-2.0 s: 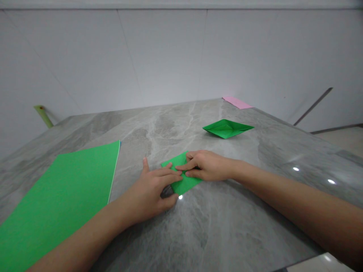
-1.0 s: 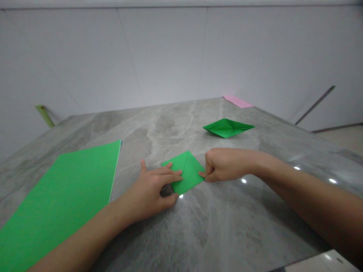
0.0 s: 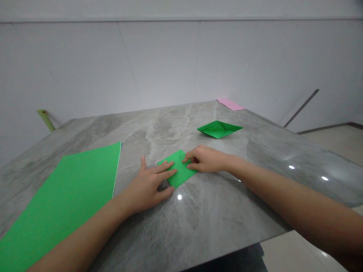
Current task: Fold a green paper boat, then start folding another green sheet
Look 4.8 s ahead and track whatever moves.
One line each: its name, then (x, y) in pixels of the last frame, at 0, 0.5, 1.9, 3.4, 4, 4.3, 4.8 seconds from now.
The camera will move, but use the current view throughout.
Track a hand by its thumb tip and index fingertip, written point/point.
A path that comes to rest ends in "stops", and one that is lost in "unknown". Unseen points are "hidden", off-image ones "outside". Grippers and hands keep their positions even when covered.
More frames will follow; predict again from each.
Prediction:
right hand: (191, 167)/(184, 166) (189, 166)/(184, 168) (191, 166)/(185, 167) (205, 170)/(209, 174) stops

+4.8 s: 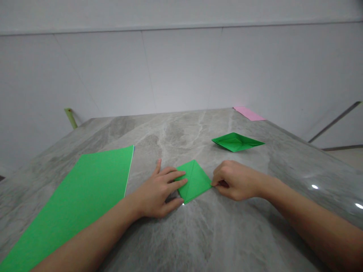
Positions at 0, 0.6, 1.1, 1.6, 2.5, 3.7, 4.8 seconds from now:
small folded green paper: (190, 181) (189, 182) (182, 186) (181, 185) (181, 171) (177, 164) (177, 168)
left hand: (181, 202)/(190, 184) (174, 185)/(182, 176) (173, 178)/(174, 179) (173, 177)/(174, 181) (166, 177)/(177, 184) (174, 169)/(176, 161) (173, 168)/(178, 169)
right hand: (222, 188)/(226, 193) (207, 182)/(203, 181) (196, 177)/(195, 180) (196, 176)/(193, 178) (192, 161)/(188, 158) (191, 164)/(195, 174) (188, 171)/(203, 181)

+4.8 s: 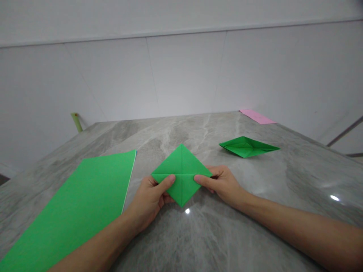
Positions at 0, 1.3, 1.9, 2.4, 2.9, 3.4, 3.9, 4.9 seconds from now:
small folded green paper: (182, 175) (190, 194) (189, 191) (190, 190) (189, 191) (186, 187) (175, 180) (176, 173)
left hand: (178, 175)/(183, 176) (191, 192)/(190, 197) (181, 180)/(182, 185) (170, 173)/(169, 189) (190, 190)/(189, 195) (187, 186)/(186, 191) (175, 177)/(176, 175) (172, 174)/(175, 168)
right hand: (195, 179)/(212, 191) (190, 198)/(186, 191) (190, 195)/(189, 192) (191, 194)/(191, 195) (190, 198)/(193, 197) (192, 196)/(191, 196) (190, 192)/(200, 198) (193, 182)/(201, 188)

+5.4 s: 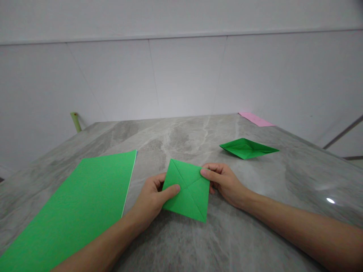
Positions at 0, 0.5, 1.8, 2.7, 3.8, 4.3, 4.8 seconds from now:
small folded green paper: (186, 189) (188, 192) (190, 189) (192, 196) (179, 180) (189, 193) (187, 197)
left hand: (183, 186)/(187, 183) (185, 188)/(190, 179) (181, 190)/(188, 171) (189, 212)/(197, 177) (178, 177)/(182, 174) (187, 185)/(193, 193) (186, 183)/(190, 195)
right hand: (200, 172)/(202, 181) (200, 185)/(205, 192) (197, 190)/(203, 200) (196, 195)/(193, 202) (203, 175)/(202, 166) (197, 181)/(192, 188) (200, 194)/(184, 178)

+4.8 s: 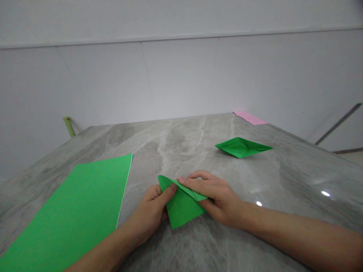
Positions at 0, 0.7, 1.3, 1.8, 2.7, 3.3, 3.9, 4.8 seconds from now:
small folded green paper: (183, 200) (182, 204) (179, 199) (178, 204) (178, 197) (178, 198) (185, 185) (184, 185)
left hand: (181, 185)/(186, 197) (173, 178)/(190, 184) (177, 183)/(186, 181) (182, 200)/(187, 186) (186, 193)/(190, 192) (186, 194)/(191, 192) (186, 186)/(188, 195) (183, 187)/(176, 206)
right hand: (196, 196)/(179, 181) (197, 199)/(176, 188) (196, 193)/(183, 175) (186, 204)/(170, 189) (187, 200)/(173, 193) (189, 199)/(179, 204) (192, 179)/(192, 195) (192, 181)/(208, 198)

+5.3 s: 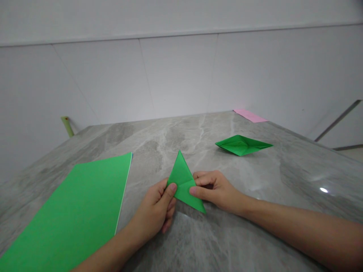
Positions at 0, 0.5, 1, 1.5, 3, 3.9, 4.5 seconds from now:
small folded green paper: (183, 184) (184, 185) (184, 193) (177, 183) (189, 207) (190, 214) (190, 211)
left hand: (182, 184)/(177, 198) (183, 185)/(177, 200) (189, 194)/(190, 208) (180, 183)/(182, 194) (192, 199)/(198, 210) (195, 205)/(200, 225) (190, 198)/(194, 215)
right hand: (190, 192)/(192, 204) (189, 192)/(201, 205) (190, 197)/(211, 205) (189, 199)/(202, 211) (193, 207)/(206, 221) (194, 210)/(210, 224) (193, 208)/(208, 223)

